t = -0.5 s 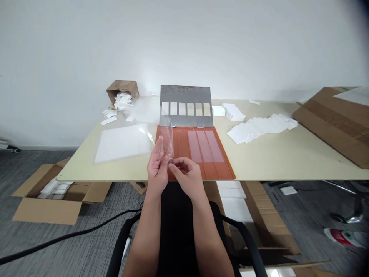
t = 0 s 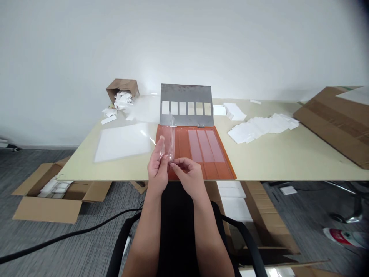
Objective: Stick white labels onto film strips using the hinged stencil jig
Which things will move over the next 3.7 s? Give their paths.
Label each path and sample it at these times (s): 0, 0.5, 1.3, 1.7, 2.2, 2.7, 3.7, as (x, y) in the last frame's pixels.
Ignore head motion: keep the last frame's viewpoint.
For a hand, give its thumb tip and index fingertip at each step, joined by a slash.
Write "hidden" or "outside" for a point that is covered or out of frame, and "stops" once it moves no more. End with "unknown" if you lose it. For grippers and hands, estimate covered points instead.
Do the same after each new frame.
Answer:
clear plastic backing sheet: (158, 132) (157, 133) (155, 135) (153, 135) (153, 136) (149, 144) (146, 138)
translucent film strip: (171, 137) (172, 137) (168, 141) (169, 143) (171, 144) (172, 150) (179, 145)
translucent film strip: hidden hidden hidden hidden hidden (172, 148) (164, 152)
right hand: (172, 164)/(171, 165) (173, 164)/(174, 166) (177, 161)/(176, 164) (179, 160)/(177, 164) (181, 160)/(179, 163) (182, 160)/(180, 164) (193, 162)/(189, 165)

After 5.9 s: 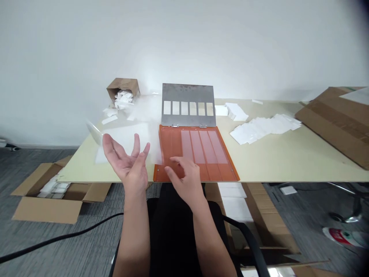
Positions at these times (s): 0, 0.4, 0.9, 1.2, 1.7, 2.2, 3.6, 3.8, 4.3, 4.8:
clear plastic backing sheet: hidden (137, 136) (137, 138) (134, 137) (128, 142) (125, 108) (144, 110) hidden hidden hidden
translucent film strip: hidden (163, 135) (162, 134) (162, 133) (165, 154) (171, 155) (173, 159) (174, 155) (176, 152) (176, 148)
right hand: (169, 167)/(170, 161) (156, 170)/(156, 167) (157, 171)/(154, 171) (166, 165)/(163, 166) (179, 165)/(177, 169) (186, 171)/(184, 173) (174, 180)/(176, 173) (171, 176)/(177, 168) (171, 174)/(177, 164) (168, 170)/(175, 161)

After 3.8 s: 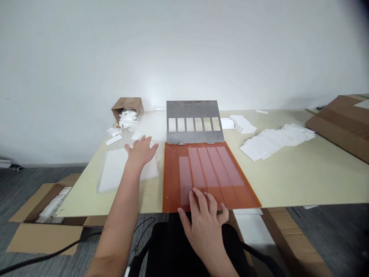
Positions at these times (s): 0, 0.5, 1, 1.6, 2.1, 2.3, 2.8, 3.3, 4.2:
translucent film strip: (185, 180) (186, 175) (186, 170) stops
clear plastic backing sheet: hidden hidden (130, 167) (130, 168) (132, 174) (132, 174) (132, 174) (130, 176) (124, 173)
left hand: (156, 144)/(152, 140) (148, 182)/(139, 175) (152, 184)/(146, 175) (146, 183)/(144, 174) (144, 200)/(151, 188) (144, 199)/(148, 194) (149, 199)/(148, 197) (155, 201)/(153, 199) (152, 199)/(152, 199)
right hand: (184, 207)/(189, 194) (183, 203)/(188, 189) (179, 197)/(186, 185) (180, 198)/(185, 185) (148, 201)/(145, 192) (149, 203)/(147, 196) (153, 206)/(151, 199) (158, 207)/(155, 204) (156, 208)/(156, 206)

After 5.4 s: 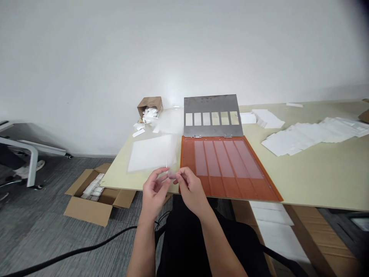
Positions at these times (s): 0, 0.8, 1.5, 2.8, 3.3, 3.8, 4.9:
hinged gray metal stencil lid: (212, 116) (212, 116) (212, 116) (212, 116) (212, 116) (208, 118) (221, 160)
clear plastic backing sheet: (158, 152) (162, 152) (166, 143) hidden hidden hidden hidden
translucent film strip: (174, 163) (180, 160) (188, 160) (188, 157) (188, 157) (188, 157) hidden
left hand: (171, 180)/(168, 170) (171, 176)/(158, 161) (172, 164)/(158, 154) (165, 167)/(169, 157) (179, 174)/(179, 162) (179, 183)/(189, 168) (192, 180)/(193, 180)
right hand: (177, 174)/(177, 179) (188, 172)/(186, 175) (197, 177)/(196, 174) (193, 171)/(194, 164) (215, 111)/(212, 107) (203, 96)/(207, 100) (218, 186)/(224, 170)

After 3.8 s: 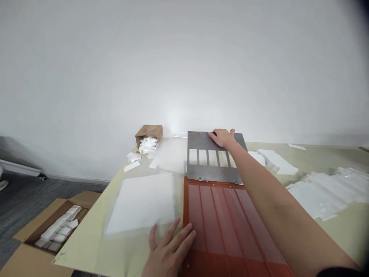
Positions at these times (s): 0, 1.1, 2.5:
hinged gray metal stencil lid: (215, 156) (246, 235) (246, 233)
left hand: (182, 260)/(196, 234) outside outside/(243, 257)
right hand: (210, 132)/(213, 135) outside/(253, 255) unknown

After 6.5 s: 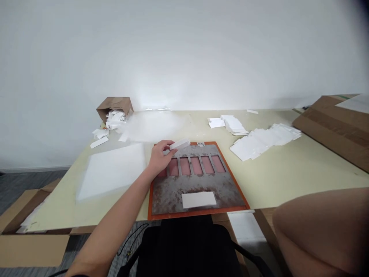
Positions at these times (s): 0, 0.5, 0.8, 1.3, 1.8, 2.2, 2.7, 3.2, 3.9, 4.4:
single white label: hidden hidden hidden hidden hidden hidden hidden (209, 144) (221, 155) (222, 159)
left hand: (175, 149)/(175, 144) (178, 152)/(177, 147) (180, 150)/(176, 147) (176, 148)/(174, 145) (176, 146)/(174, 137) (174, 144)/(177, 139) stops

